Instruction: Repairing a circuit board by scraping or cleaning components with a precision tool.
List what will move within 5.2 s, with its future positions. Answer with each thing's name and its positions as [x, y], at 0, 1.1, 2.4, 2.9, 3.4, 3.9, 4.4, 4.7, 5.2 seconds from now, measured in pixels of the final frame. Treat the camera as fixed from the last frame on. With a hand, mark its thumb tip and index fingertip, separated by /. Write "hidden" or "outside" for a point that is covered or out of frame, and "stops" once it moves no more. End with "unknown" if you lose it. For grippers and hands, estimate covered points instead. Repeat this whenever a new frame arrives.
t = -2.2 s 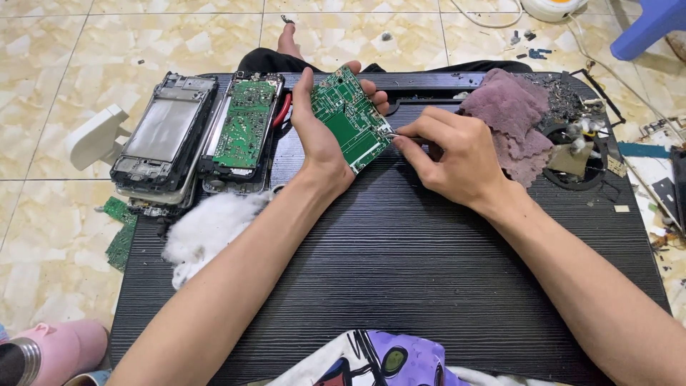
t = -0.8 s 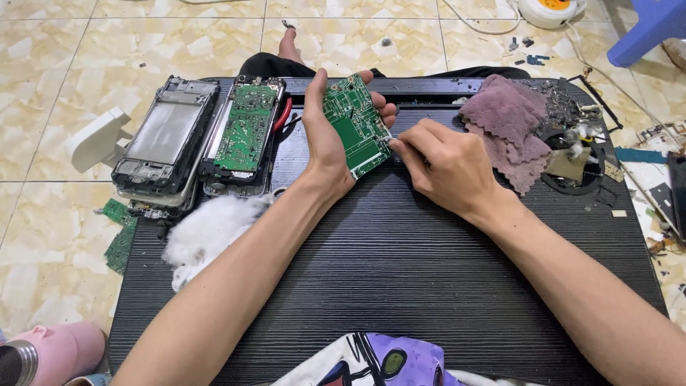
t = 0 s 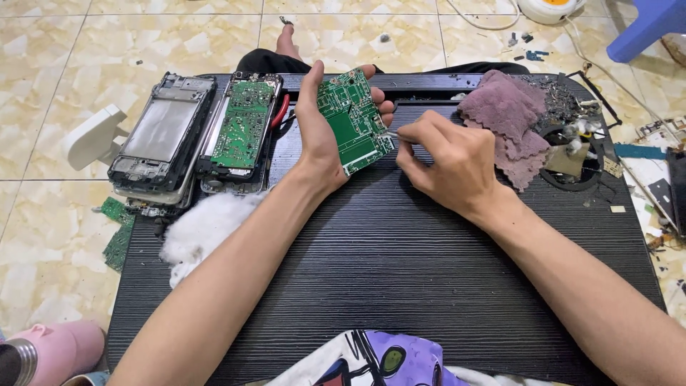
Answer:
green circuit board: [354, 120] [356, 123] [356, 125] [362, 128] [363, 130] [367, 135] [365, 132] [362, 132] [356, 123]
metal tweezers: [403, 136] [408, 156] [397, 136] [396, 136] [394, 135] [396, 139] [401, 147] [400, 146] [402, 140]
left hand: [315, 65]/[372, 65] [322, 61]/[379, 70] [316, 73]/[363, 76] [322, 75]/[351, 75] [324, 79]/[351, 78] [329, 82]/[350, 82] [324, 78]/[347, 82] [321, 77]/[347, 82] [306, 76]/[351, 81]
right hand: [404, 138]/[405, 133] [403, 151]/[404, 150] [398, 137]/[391, 132] [397, 130]/[393, 133] [395, 130]/[390, 132] [399, 131]/[390, 136] [406, 140]/[398, 146] [406, 142]/[399, 147] [403, 138]/[399, 137]

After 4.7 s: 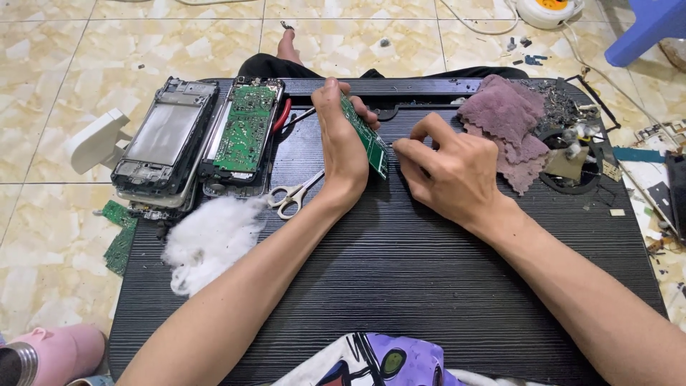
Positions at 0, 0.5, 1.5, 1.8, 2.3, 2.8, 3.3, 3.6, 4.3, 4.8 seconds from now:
green circuit board: [364, 135] [358, 127] [348, 123] [350, 124] [361, 130] [379, 133] [378, 151] [385, 157] [384, 148] [382, 147]
metal tweezers: [402, 149] [403, 143] [413, 137] [413, 144] [413, 139] [422, 128] stops
left hand: [323, 82]/[349, 86] [309, 80]/[352, 85] [294, 84]/[340, 72] [297, 81]/[347, 71] [322, 94]/[340, 82] [365, 133]/[356, 105] [402, 165]/[366, 127] [410, 184]/[378, 135] [408, 170]/[371, 127] [406, 167]/[370, 128]
right hand: [407, 145]/[401, 150] [404, 142]/[401, 141] [407, 138]/[404, 125] [404, 148]/[402, 139] [405, 139]/[404, 134] [418, 131]/[415, 126] [420, 135]/[416, 133] stops

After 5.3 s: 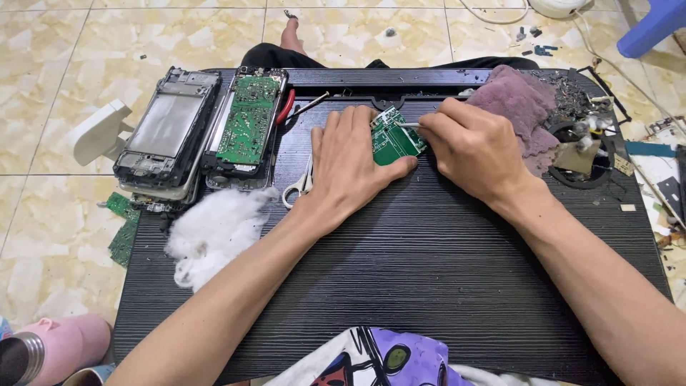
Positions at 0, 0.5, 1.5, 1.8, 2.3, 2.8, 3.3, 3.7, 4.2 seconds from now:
right hand: [425, 118]/[422, 126] [427, 116]/[420, 124] [430, 126]/[427, 120] [429, 126]/[430, 124] [416, 131]/[428, 140] [420, 124]/[428, 137] [413, 129]/[422, 140] [430, 128]/[428, 129] [435, 127]/[431, 128]

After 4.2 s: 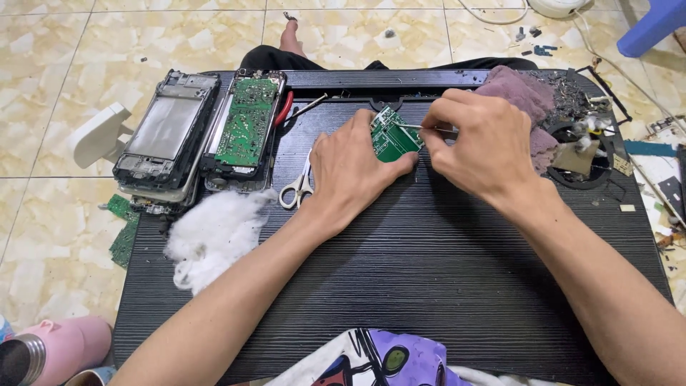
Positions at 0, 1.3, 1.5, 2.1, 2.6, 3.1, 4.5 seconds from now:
metal tweezers: [423, 128] [417, 137] [420, 134] [421, 134] [421, 127] [421, 125] [409, 136]
right hand: [433, 127]/[429, 128] [417, 137]/[421, 144] [420, 137]/[424, 142] [419, 131]/[427, 138] [417, 131]/[423, 130] [426, 126]/[423, 121] [409, 138]/[408, 140]

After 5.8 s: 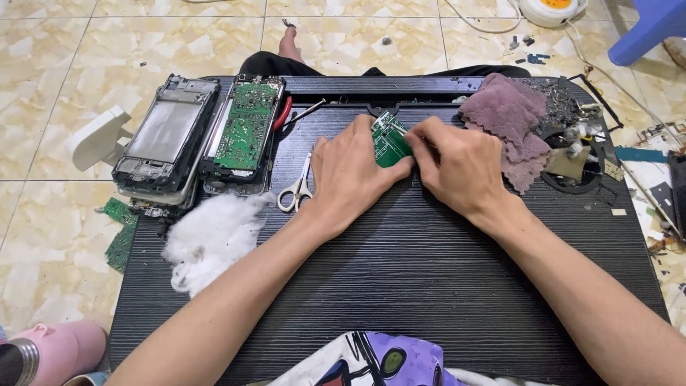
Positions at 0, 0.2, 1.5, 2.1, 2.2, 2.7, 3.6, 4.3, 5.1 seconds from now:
metal tweezers: [412, 135] [407, 144] [408, 145] [414, 136] [406, 144] [414, 134] [431, 119] [414, 136] [421, 132]
right hand: [412, 136]/[414, 139] [407, 143]/[405, 146] [408, 145]/[410, 148] [412, 137]/[417, 142] [409, 144]/[408, 149] [414, 136]/[420, 137] [430, 120]/[438, 121] [415, 139]/[420, 142] [424, 131]/[425, 135]

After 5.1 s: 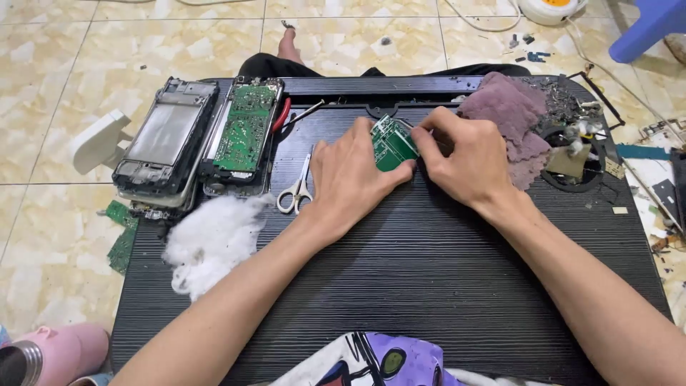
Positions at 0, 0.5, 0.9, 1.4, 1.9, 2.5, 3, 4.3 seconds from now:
right hand: [422, 130]/[423, 134] [417, 140]/[421, 142] [417, 141]/[423, 148] [414, 136]/[423, 139] [411, 144]/[419, 147] [413, 138]/[422, 141] stops

